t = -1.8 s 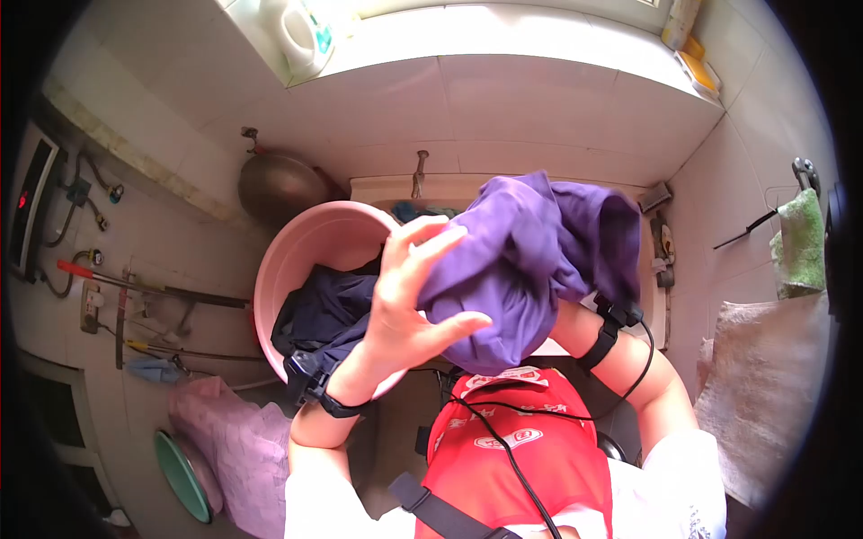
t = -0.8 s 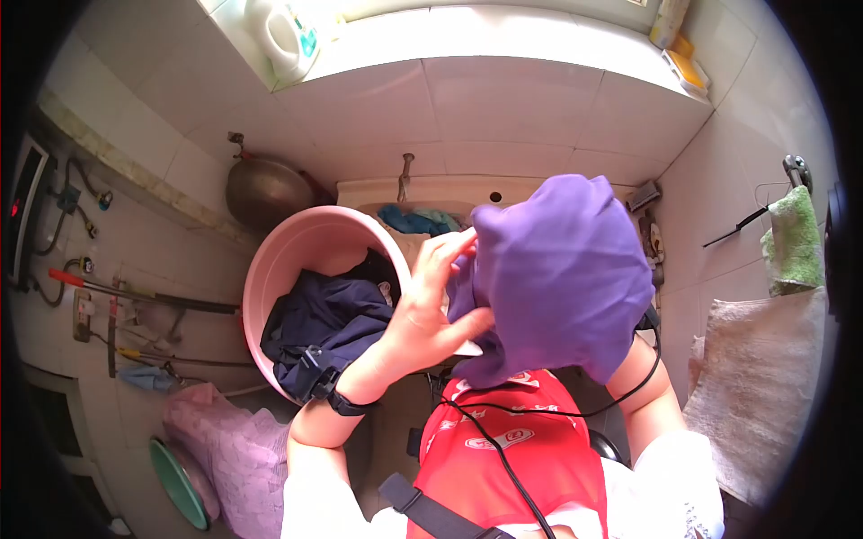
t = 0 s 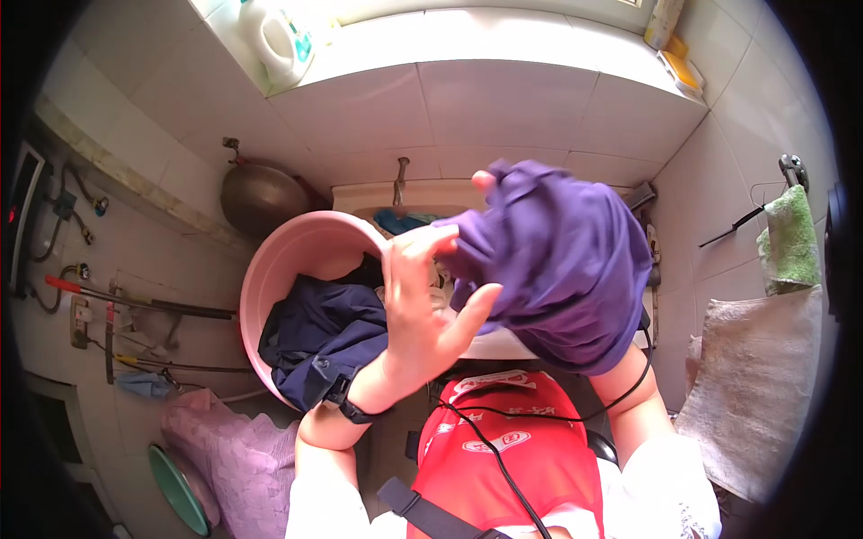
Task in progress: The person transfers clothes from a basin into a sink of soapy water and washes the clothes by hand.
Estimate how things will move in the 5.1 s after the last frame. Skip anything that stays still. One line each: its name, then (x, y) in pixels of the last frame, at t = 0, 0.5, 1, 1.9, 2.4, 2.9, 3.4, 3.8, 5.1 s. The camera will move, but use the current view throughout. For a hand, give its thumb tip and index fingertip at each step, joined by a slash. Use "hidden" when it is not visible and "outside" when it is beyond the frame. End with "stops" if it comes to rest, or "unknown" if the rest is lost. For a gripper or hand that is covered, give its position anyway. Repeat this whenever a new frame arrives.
purple shirt: (556, 263) (571, 276) (394, 273) (390, 236) (455, 227) (576, 216) (524, 274) (527, 221) (519, 268)
left hand: (504, 303)/(476, 248) (486, 282)/(477, 237) (296, 211)/(342, 180) (242, 222)/(285, 170) (386, 216)/(442, 183) (423, 274)/(421, 238) (486, 226)/(517, 209) (471, 180)/(515, 168) (496, 284)/(505, 252)
right hand: (511, 259)/(518, 214) (533, 260)/(542, 211) (523, 307)/(500, 317) (601, 204)/(598, 200) (457, 332)/(448, 244) (752, 158)/(755, 144) (589, 266)/(604, 216) (558, 273)/(533, 217) (534, 279)/(524, 250)

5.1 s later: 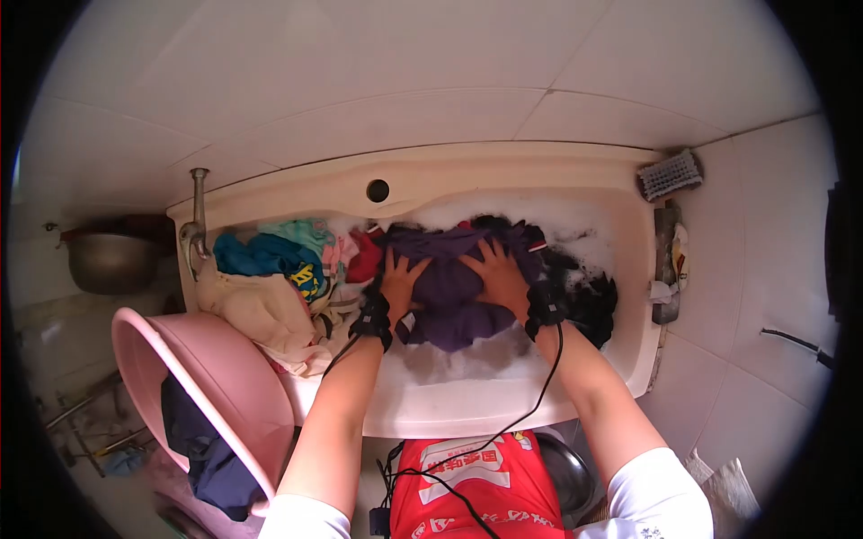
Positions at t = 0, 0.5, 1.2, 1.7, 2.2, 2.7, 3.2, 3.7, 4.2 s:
purple shirt: (452, 280) (452, 257) (475, 354) hidden hidden hidden hidden hidden hidden
red and black jacket: (519, 236) (519, 236) (519, 236) (488, 304) (496, 303) (471, 318) (460, 328) (451, 280) (455, 275)
left hand: (418, 306)/(428, 255) (404, 296)/(405, 285) (421, 346)/(426, 332) (453, 318)/(461, 287) (444, 289)/(443, 280) (443, 321)/(435, 279) (438, 333)/(433, 291) (387, 264)/(370, 241) (417, 323)/(408, 302)
right hand: (477, 297)/(459, 252) (482, 267)/(458, 252) (505, 340)/(496, 323) (517, 279)/(525, 244) (558, 335)/(567, 314) (530, 306)/(539, 273) (489, 315)/(485, 271) (489, 290)/(485, 287) (499, 304)/(488, 290)

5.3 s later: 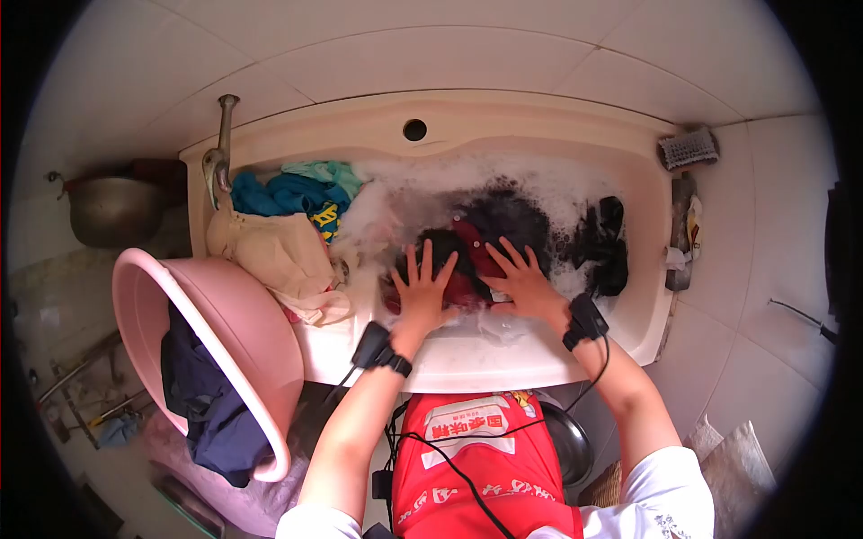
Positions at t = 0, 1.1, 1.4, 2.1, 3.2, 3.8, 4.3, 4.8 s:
red and black jacket: (465, 263) (482, 241) (528, 254) (566, 239) (587, 269) (591, 276) (586, 279) (588, 298)
left hand: (446, 300)/(445, 245) (437, 256)/(440, 232) (514, 247)/(503, 230) (552, 255)/(541, 237) (550, 279)/(548, 266) (352, 211)/(349, 209) (354, 211)/(351, 202) (264, 421)/(254, 393)
right hand: (498, 306)/(483, 275) (532, 255)/(518, 223) (548, 271)/(555, 241) (514, 235)/(513, 203) (578, 257)/(585, 232) (584, 264)/(592, 243) (582, 262)/(589, 238) (591, 274)/(594, 239)

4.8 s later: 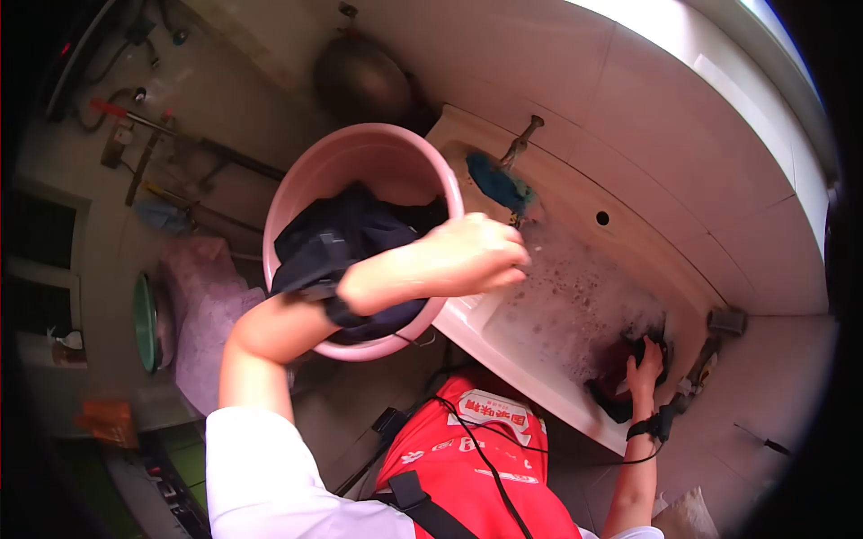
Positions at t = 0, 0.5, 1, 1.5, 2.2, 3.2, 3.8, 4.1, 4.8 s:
red and black jacket: (623, 371) (618, 389) stops
navy garment: (348, 249) (345, 267) (183, 197) (692, 253) (618, 419) (531, 355) stops
pale pink cloth: hidden hidden (179, 429) (179, 429) (179, 429) (341, 257) (466, 328) stops
black garment: hidden (252, 302) (252, 302) (252, 302) (252, 302) (252, 302) (377, 250) (357, 255) (182, 506)
left hand: (514, 278)/(521, 261) (334, 302)/(342, 276) unknown
right hand: (633, 356)/(648, 334) (599, 325)/(612, 296) (362, 309)/(376, 196) unknown

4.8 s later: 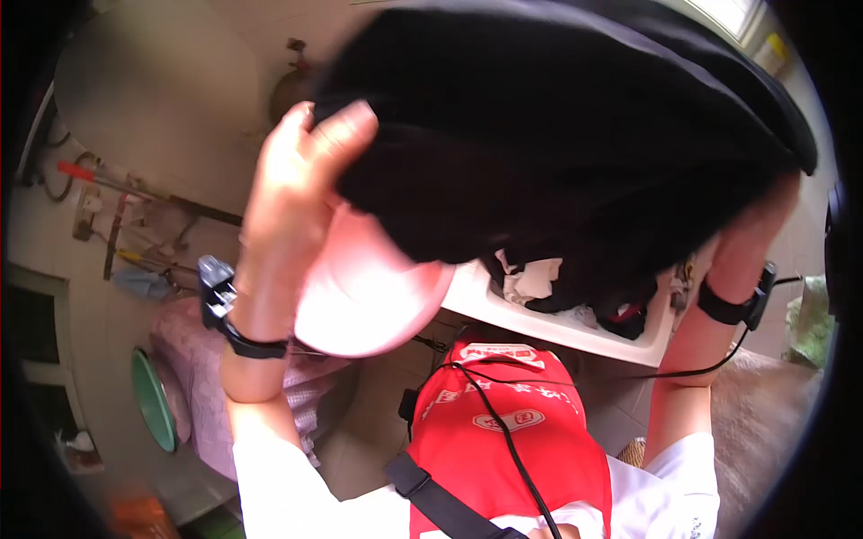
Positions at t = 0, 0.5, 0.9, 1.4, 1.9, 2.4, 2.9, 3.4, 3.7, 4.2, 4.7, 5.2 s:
pale pink cloth: (530, 279) (530, 279) (530, 279) (543, 250) (547, 241) (549, 236) (580, 208) (564, 212) hidden hidden hidden hidden
black garment: (553, 148) (657, 189) (579, 234) (558, 240) (549, 249) (543, 263) (571, 257) (557, 254) (550, 255) (567, 244) (568, 256) (566, 240)
left hand: (365, 132)/(352, 109) (622, 275)/(610, 209) (545, 274)/(556, 221) (533, 264)/(529, 237) (524, 253)/(529, 241) (515, 295)/(518, 287) (536, 225)/(532, 224) (530, 278)/(544, 241) (527, 261)/(532, 238) (523, 243)/(525, 236) (525, 266)/(534, 250) (543, 271)/(536, 225)
right hand: (761, 123)/(757, 87) (687, 163)/(681, 131) (621, 276)/(628, 238) (566, 269)/(563, 239) (579, 298)/(567, 290) (562, 315)/(560, 302) (593, 234)/(598, 222) (562, 296)/(554, 256) (556, 267)/(548, 244) (578, 253)/(560, 243) (558, 278)/(554, 272) (594, 242)/(595, 231)

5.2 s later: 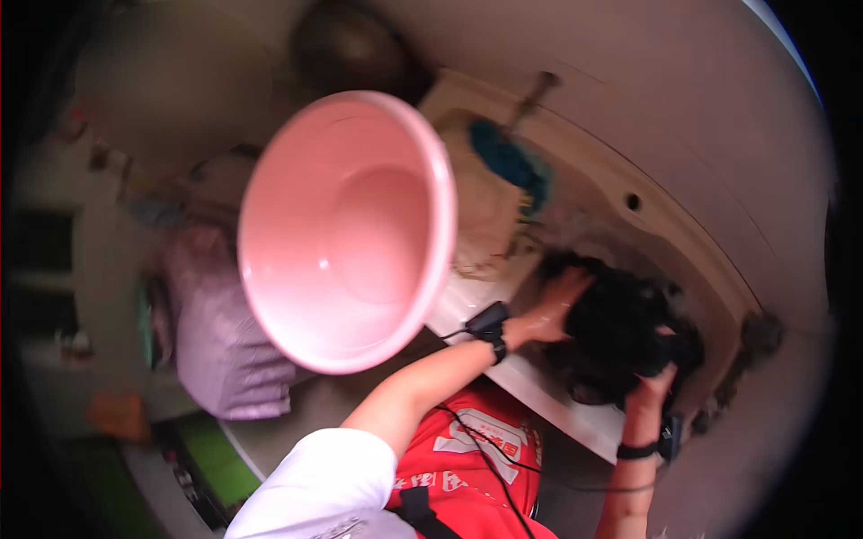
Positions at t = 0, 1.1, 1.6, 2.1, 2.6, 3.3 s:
black garment: (614, 326) (599, 307) (608, 300) (598, 308) (649, 357) (680, 354)
left hand: (573, 333)/(588, 273) (568, 302)/(584, 277) (600, 261)/(607, 245) (579, 292)/(581, 273) (630, 323)/(635, 334) (620, 374)/(633, 352)
right hand: (650, 345)/(657, 328) (591, 343)/(612, 295) (621, 306)/(628, 287) (606, 328)/(642, 300) (659, 379)/(670, 374) (664, 378)/(686, 340)

